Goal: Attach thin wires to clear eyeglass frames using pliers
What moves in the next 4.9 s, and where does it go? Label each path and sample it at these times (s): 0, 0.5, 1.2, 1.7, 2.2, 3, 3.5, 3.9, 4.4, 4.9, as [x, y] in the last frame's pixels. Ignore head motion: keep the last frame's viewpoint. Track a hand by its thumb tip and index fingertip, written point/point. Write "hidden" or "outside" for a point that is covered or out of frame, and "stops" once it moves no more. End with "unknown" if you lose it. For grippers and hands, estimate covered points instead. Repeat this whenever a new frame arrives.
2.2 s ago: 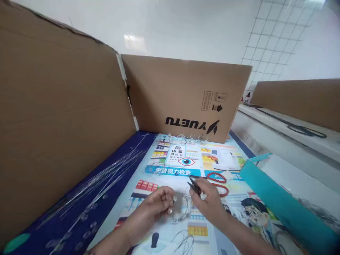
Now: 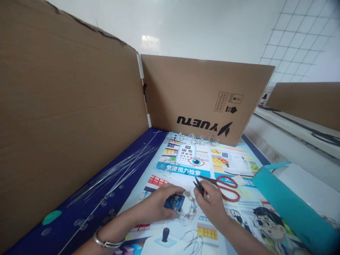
pliers with yellow handles: [201, 188] [201, 189] [200, 190] [199, 191] [199, 192] [197, 195] [195, 196] stops
wire ring with clear beads: [188, 208] [188, 210] [188, 208] [187, 212] [187, 212] [184, 213] [184, 214] [184, 216] stops
left hand: [177, 216]/[185, 191] [175, 222]/[182, 197] [177, 222]/[181, 199] [181, 200]/[180, 200] [179, 199]/[184, 199] [178, 201]/[181, 201] [178, 202]/[179, 203] [181, 202]/[180, 205] [188, 200]/[191, 199] [182, 196]/[181, 201]
right hand: [197, 190]/[200, 195] [198, 192]/[198, 196] [197, 193]/[199, 197] [197, 194]/[199, 197] [198, 195]/[201, 199] [197, 198]/[198, 200] [196, 200]/[195, 200] [196, 201]/[193, 200] [194, 199]/[194, 200] [196, 202]/[196, 203]

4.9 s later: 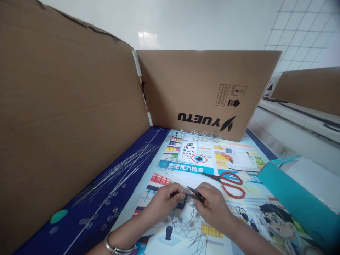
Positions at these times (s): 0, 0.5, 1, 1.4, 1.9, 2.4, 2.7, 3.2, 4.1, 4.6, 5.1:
pliers with yellow handles: [198, 196] [195, 201] [193, 202] [193, 201] [195, 194] [198, 194] [198, 194] [196, 197] [193, 200] [195, 197] [196, 194]
left hand: [184, 194]/[183, 199] [185, 196]/[185, 201] [182, 196]/[185, 200] [183, 194]/[182, 200] [187, 197]/[188, 200] [183, 205]/[188, 207] [180, 206]/[186, 207] [181, 207]/[189, 206] [181, 206]/[184, 208] [180, 206]/[184, 207] [181, 207]/[187, 204]
right hand: [198, 200]/[198, 201] [195, 206]/[196, 208] [194, 205]/[194, 206] [195, 205]/[195, 206] [192, 198]/[196, 201] [193, 198]/[200, 202] [196, 198]/[200, 202] [195, 199]/[199, 203] [198, 201]/[195, 204] [198, 200]/[196, 202] [195, 197]/[198, 199]

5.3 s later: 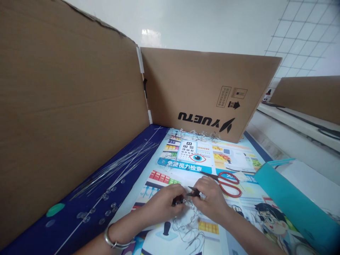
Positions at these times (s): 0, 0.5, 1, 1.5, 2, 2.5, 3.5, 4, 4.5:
pliers with yellow handles: [195, 192] [194, 192] [204, 180] [206, 205] [203, 203] [207, 200] [201, 206] [200, 208] [199, 210]
wire ring with clear beads: [186, 215] [186, 214] [189, 212] [188, 215] [188, 215] [189, 215] [188, 224] [187, 225] [187, 227]
left hand: [181, 205]/[187, 200] [187, 195]/[190, 198] [185, 193]/[186, 199] [186, 194]/[184, 201] [185, 193]/[185, 200] [186, 195]/[186, 201] [187, 200]/[186, 206] stops
right hand: [196, 195]/[197, 197] [194, 195]/[195, 197] [202, 183]/[198, 182] [204, 206]/[208, 206] [204, 209]/[208, 203] [208, 206]/[209, 199] [202, 212]/[207, 207] [201, 213]/[206, 209] [201, 214]/[206, 212]

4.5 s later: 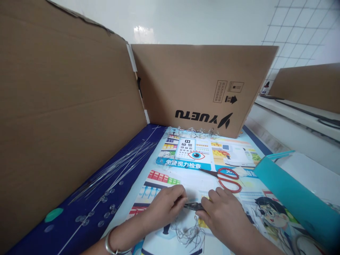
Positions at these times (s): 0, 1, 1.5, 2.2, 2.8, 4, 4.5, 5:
wire ring with clear beads: [187, 225] [187, 224] [186, 225] [186, 221] stops

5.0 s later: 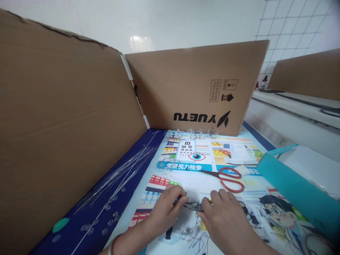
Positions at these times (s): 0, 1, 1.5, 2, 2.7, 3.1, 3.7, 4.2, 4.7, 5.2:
pliers with yellow handles: [198, 207] [197, 207] [198, 207] [199, 206] [201, 206] [200, 206] [200, 204] [207, 201] [202, 201] [200, 203]
wire ring with clear beads: [188, 222] [188, 224] [189, 224] [189, 223] [190, 225] [190, 225] [190, 220] [191, 216] [189, 218] [188, 221]
right hand: [200, 211]/[206, 207] [202, 212]/[207, 210] [204, 212]/[208, 209] [203, 209]/[207, 206] [204, 210]/[209, 207] [203, 209]/[208, 205] [204, 205]/[208, 203] [210, 206]/[215, 204] [205, 205]/[209, 201] [203, 206]/[207, 205]

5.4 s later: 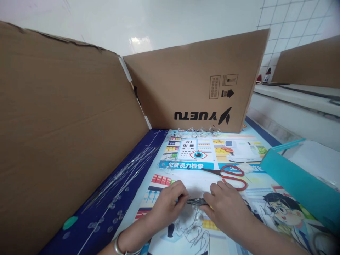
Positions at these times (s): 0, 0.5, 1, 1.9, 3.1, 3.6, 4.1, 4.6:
pliers with yellow handles: [200, 202] [198, 203] [198, 205] [198, 204] [205, 202] [206, 202] [209, 199] [205, 207]
left hand: [184, 195]/[185, 201] [185, 193]/[185, 198] [184, 196]/[185, 200] [187, 193]/[187, 198] [189, 195]/[188, 201] [188, 199]/[195, 198] [187, 196]/[193, 196] [185, 196]/[192, 195]
right hand: [204, 205]/[208, 202] [201, 206]/[206, 203] [200, 208]/[206, 205] [201, 208]/[206, 205] [208, 205]/[212, 204] [210, 205]/[214, 203] [212, 203]/[217, 201] [208, 210]/[211, 208]

